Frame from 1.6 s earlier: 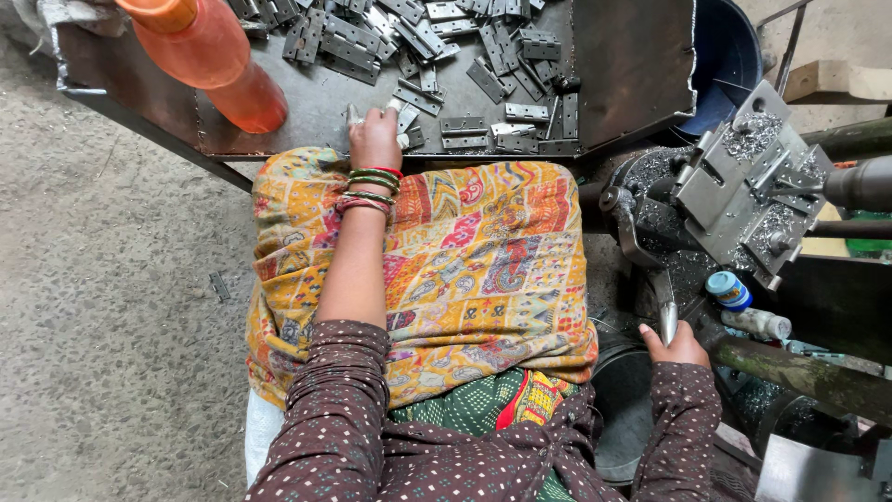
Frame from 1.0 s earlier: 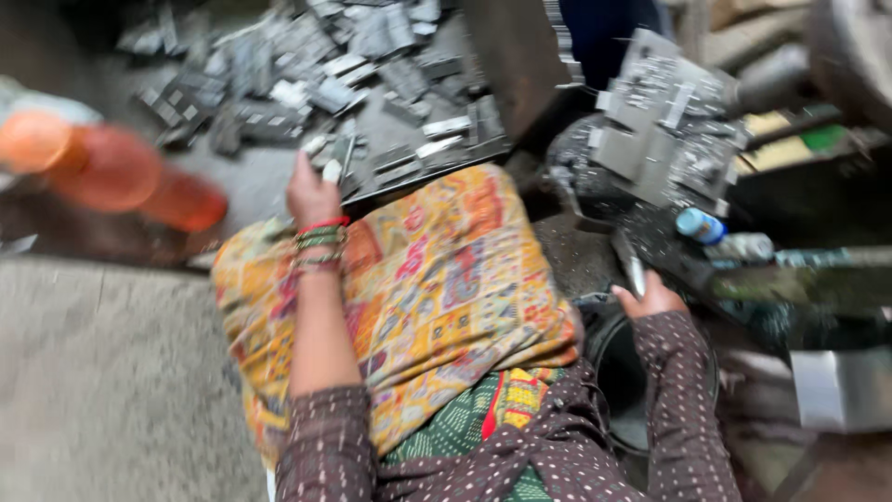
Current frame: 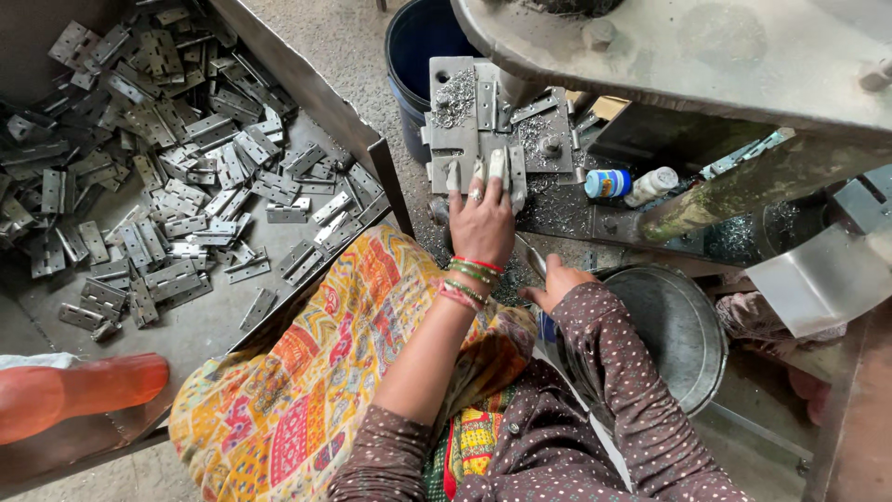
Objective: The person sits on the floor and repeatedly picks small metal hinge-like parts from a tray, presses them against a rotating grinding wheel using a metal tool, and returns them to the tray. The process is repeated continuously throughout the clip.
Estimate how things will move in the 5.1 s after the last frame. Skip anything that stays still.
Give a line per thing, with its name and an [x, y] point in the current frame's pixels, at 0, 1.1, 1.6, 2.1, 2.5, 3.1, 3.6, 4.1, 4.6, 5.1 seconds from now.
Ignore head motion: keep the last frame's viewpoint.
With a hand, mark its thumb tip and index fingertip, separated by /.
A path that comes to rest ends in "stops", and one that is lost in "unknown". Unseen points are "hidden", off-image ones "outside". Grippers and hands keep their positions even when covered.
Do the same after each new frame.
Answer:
metal lever handle: [532, 255] [531, 257] [525, 267] [521, 273] [530, 263] [527, 258] [528, 259] [527, 274] [522, 276] [531, 264]
small steel hinge: [492, 105] [490, 89] [487, 76] hidden hidden hidden hidden hidden hidden hidden
small steel hinge: [510, 173] [497, 140] [496, 134] [498, 113] [502, 196] [478, 156] [501, 156] [502, 150] [503, 148] [502, 126]
left hand: [502, 203]/[500, 193] [494, 166]/[492, 162] [494, 173]/[491, 171] [492, 153]/[490, 156] [500, 222]/[494, 200] [500, 184]/[500, 169] [496, 195]/[494, 183] [498, 182]/[491, 165] [503, 178]/[495, 164] [501, 156]/[494, 143]
right hand: [522, 293]/[558, 269] [530, 294]/[560, 281] [524, 305]/[549, 285] [518, 302]/[539, 290] [538, 276]/[556, 249] [539, 275]/[555, 249] [539, 274]/[552, 251] [523, 302]/[542, 288] [522, 303]/[542, 286] [526, 299]/[554, 283]

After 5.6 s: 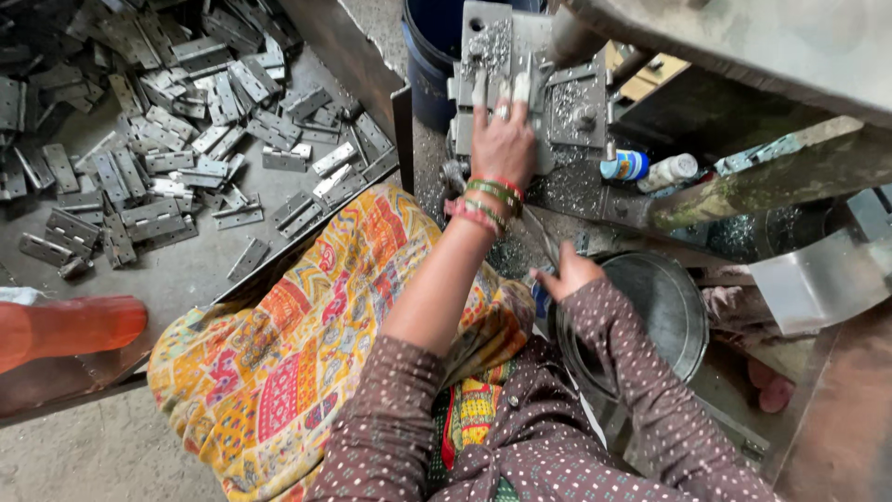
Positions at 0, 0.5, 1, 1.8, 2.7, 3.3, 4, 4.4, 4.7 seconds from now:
metal lever handle: [542, 236] [536, 251] [560, 212] [562, 206] [562, 208] [557, 216] [539, 228] stops
small steel hinge: [530, 84] [530, 72] [523, 59] stops
small steel hinge: [248, 259] [248, 259] [245, 246] [224, 239] [221, 240] [239, 242] [271, 211] [490, 121] [524, 148]
left hand: [522, 133]/[521, 127] [532, 127]/[523, 128] [250, 241]/[252, 236] [242, 236]/[244, 232] [210, 232]/[205, 221] [239, 247]/[211, 223] [296, 213]/[267, 192] [500, 143]/[478, 116] [523, 183]/[506, 150]
right hand: [534, 273]/[565, 260] [530, 275]/[549, 263] [563, 250]/[591, 232] [566, 248]/[594, 231] [564, 250]/[592, 232] [559, 257]/[587, 238] [536, 263]/[564, 251] [530, 265]/[558, 252] [526, 268]/[561, 246]

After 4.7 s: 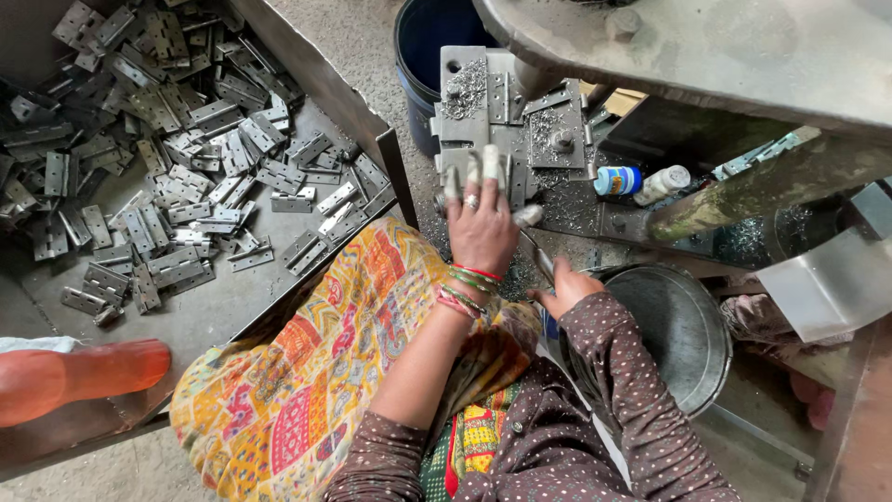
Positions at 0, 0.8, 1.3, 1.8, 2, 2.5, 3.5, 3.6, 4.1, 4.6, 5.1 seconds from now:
metal lever handle: [537, 252] [528, 269] [533, 261] [536, 258] [527, 266] [531, 262] [531, 258] [530, 256] [536, 258] [525, 271] [530, 267]
small steel hinge: [505, 98] [498, 81] [495, 66] [493, 67] [494, 64] [490, 55] hidden hidden hidden hidden hidden
small steel hinge: [510, 179] [506, 135] [507, 121] [505, 127] [505, 123] [501, 106] [483, 156] [481, 151] [503, 170] [504, 141] [505, 118]
left hand: [514, 211]/[495, 182] [506, 162]/[502, 157] [508, 146]/[501, 138] [503, 162]/[499, 154] [505, 165]/[498, 155] [502, 144]/[498, 135] [503, 182]/[502, 171] [505, 168]/[503, 156] [505, 202]/[503, 185] [498, 170]/[497, 161] [501, 146]/[497, 138]
right hand: [530, 292]/[563, 267] [527, 295]/[545, 285] [531, 292]/[557, 279] [531, 292]/[561, 280] [527, 297]/[544, 288] [528, 295]/[555, 280] [540, 273]/[558, 248] [540, 273]/[558, 249] [537, 276]/[552, 251] [526, 300]/[545, 286] [528, 297]/[554, 282]

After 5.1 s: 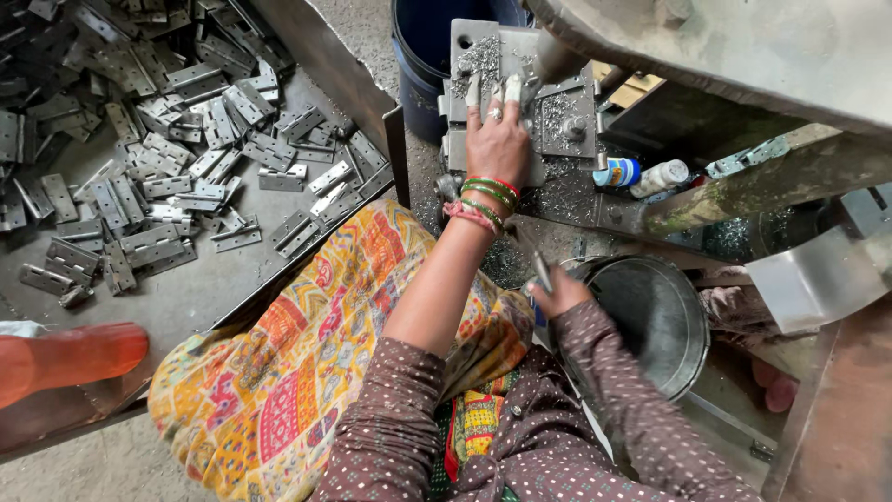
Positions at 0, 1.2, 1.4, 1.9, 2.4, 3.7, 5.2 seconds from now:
metal lever handle: [532, 252] [558, 215] [554, 206] [551, 203] [554, 215] [540, 250] [531, 256]
small steel hinge: [523, 100] [525, 56] [525, 56] [525, 56] [525, 56] [519, 70] [520, 35]
small steel hinge: hidden hidden hidden [128, 220] [177, 237] [520, 123] [524, 104]
left hand: [517, 129]/[513, 121] [318, 190]/[321, 184] [220, 226]/[177, 225] [126, 215]/[135, 214] [172, 253]/[157, 241] [519, 154]/[512, 145] [518, 143]/[513, 134]
right hand: [530, 283]/[554, 268] [566, 256]/[589, 241] [560, 242]/[585, 225] [559, 241]/[589, 227] [560, 251]/[585, 237] [534, 278]/[558, 265] [529, 288]/[549, 277]

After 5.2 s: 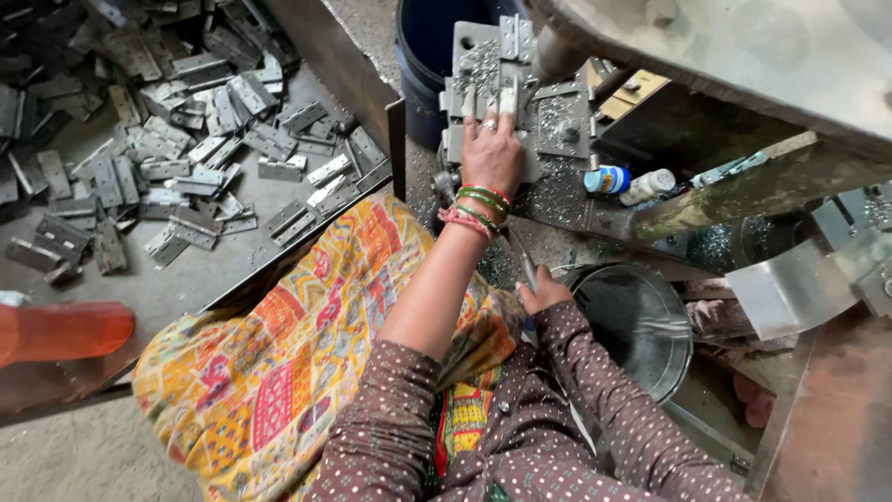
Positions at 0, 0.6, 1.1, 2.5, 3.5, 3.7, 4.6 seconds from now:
metal lever handle: [520, 254] [521, 253] [520, 257] [534, 237] [533, 243] [521, 254] [527, 256]
small steel hinge: [517, 103] [517, 102] [521, 81] [505, 144] [519, 108] [520, 98] [518, 72]
left hand: [510, 140]/[505, 132] [512, 147]/[507, 143] [509, 124]/[505, 125] [505, 183]/[499, 155] [515, 139]/[511, 127] [518, 124]/[511, 114] [508, 157]/[508, 136]
right hand: [516, 285]/[536, 275] [516, 284]/[539, 271] [514, 287]/[534, 273] [533, 260]/[551, 240] [527, 278]/[554, 267] [520, 284]/[537, 276] [521, 286]/[549, 271]

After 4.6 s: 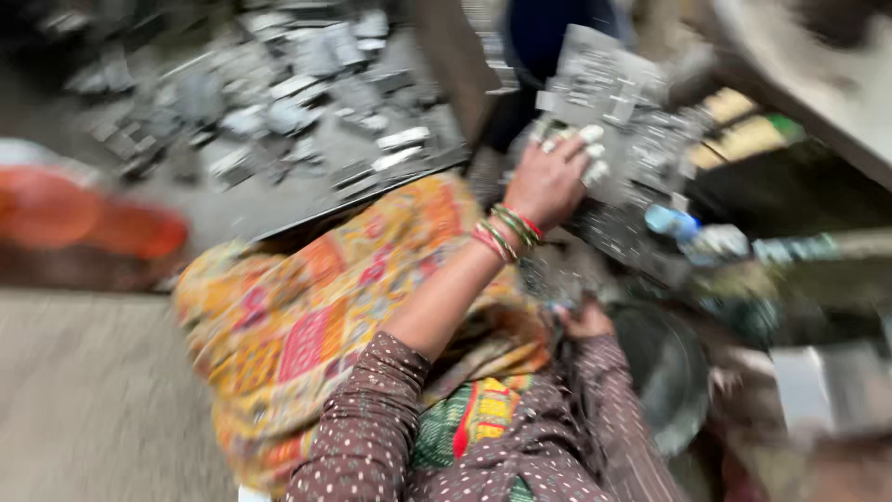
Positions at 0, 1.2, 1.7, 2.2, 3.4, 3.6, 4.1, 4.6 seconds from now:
metal lever handle: [564, 276] [598, 242] [578, 259] [577, 265] [565, 267] [568, 263] [577, 265] [578, 266]
small steel hinge: [622, 105] [622, 105] [622, 105] [622, 105] [631, 66] [635, 49] hidden hidden
small steel hinge: hidden [270, 128] [578, 146] [599, 157] [606, 123] [612, 103] [598, 152] [598, 152]
left hand: [585, 178]/[590, 157] [264, 126]/[248, 113] [586, 198]/[599, 163] [584, 189]/[581, 181] [588, 155]/[585, 153] [597, 137]/[591, 135] [584, 184]/[581, 180] [617, 177]/[624, 160]
right hand: [551, 304]/[581, 296] [593, 279]/[621, 275] [566, 289]/[598, 287] [560, 289]/[595, 286] [550, 297]/[576, 290] [556, 296]/[582, 297] [569, 287]/[594, 285] [565, 288]/[588, 276]

